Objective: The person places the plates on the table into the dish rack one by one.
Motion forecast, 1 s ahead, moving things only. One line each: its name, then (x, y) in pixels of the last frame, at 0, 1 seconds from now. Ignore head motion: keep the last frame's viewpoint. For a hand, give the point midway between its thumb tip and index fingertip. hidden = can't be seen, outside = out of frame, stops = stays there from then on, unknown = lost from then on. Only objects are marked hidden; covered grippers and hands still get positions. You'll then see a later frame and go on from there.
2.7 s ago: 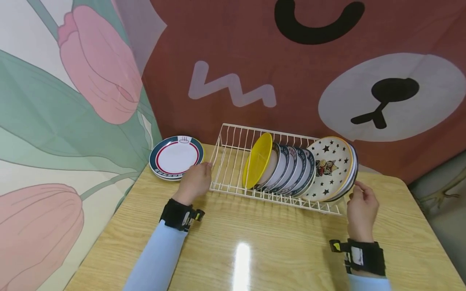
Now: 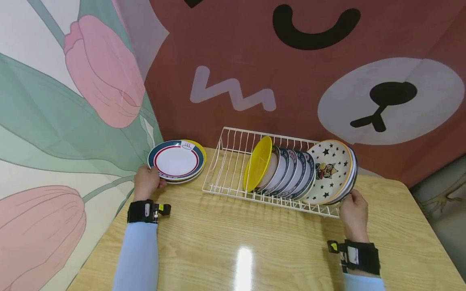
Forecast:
teal-rimmed plate with red ring: (175, 159) (194, 144)
left hand: (156, 170) (163, 145)

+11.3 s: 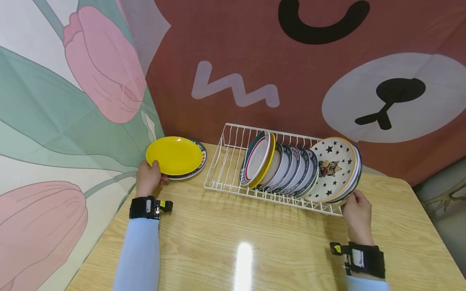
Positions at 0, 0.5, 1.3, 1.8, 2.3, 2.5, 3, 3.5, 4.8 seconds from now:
yellow plate: (174, 155) (172, 149) (218, 144) (261, 170) (274, 182) (274, 181) (275, 183) (278, 185) (294, 178)
left hand: (156, 163) (152, 155) (189, 140) (232, 156) (245, 165) (244, 164) (245, 164) (248, 168) (215, 164)
right hand: (351, 190) (351, 190) (351, 190) (350, 189) (352, 189) (362, 186) (323, 179) (314, 183) (329, 181)

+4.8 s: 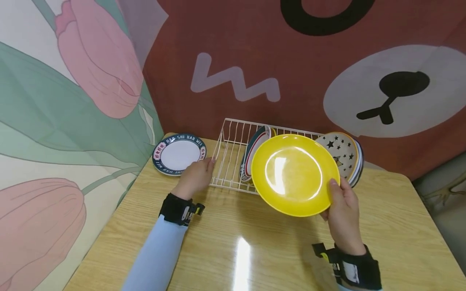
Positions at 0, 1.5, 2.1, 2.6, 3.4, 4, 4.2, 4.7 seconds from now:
yellow plate: (296, 175) (252, 146) (244, 154) stops
right hand: (332, 178) (264, 125) (257, 133) (262, 124) (357, 146) (366, 179) (357, 184) (353, 184)

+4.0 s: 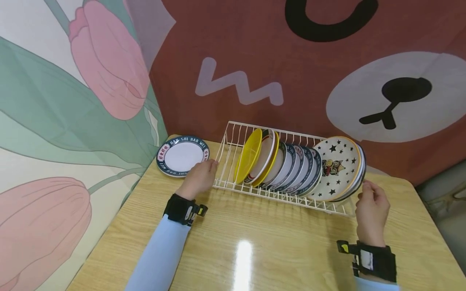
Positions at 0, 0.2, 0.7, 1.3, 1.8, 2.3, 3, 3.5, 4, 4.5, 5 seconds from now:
teal-rimmed plate with lettering: (183, 155) (183, 155) (183, 155) (183, 155) (183, 155) (183, 155) (183, 155) (183, 156) (181, 155) (179, 154) (182, 138)
left hand: (218, 166) (219, 165) (219, 164) (219, 165) (219, 164) (218, 161) (171, 164) (165, 173) (160, 169) (159, 157) (157, 141)
right hand: (369, 182) (359, 188) (356, 188) stops

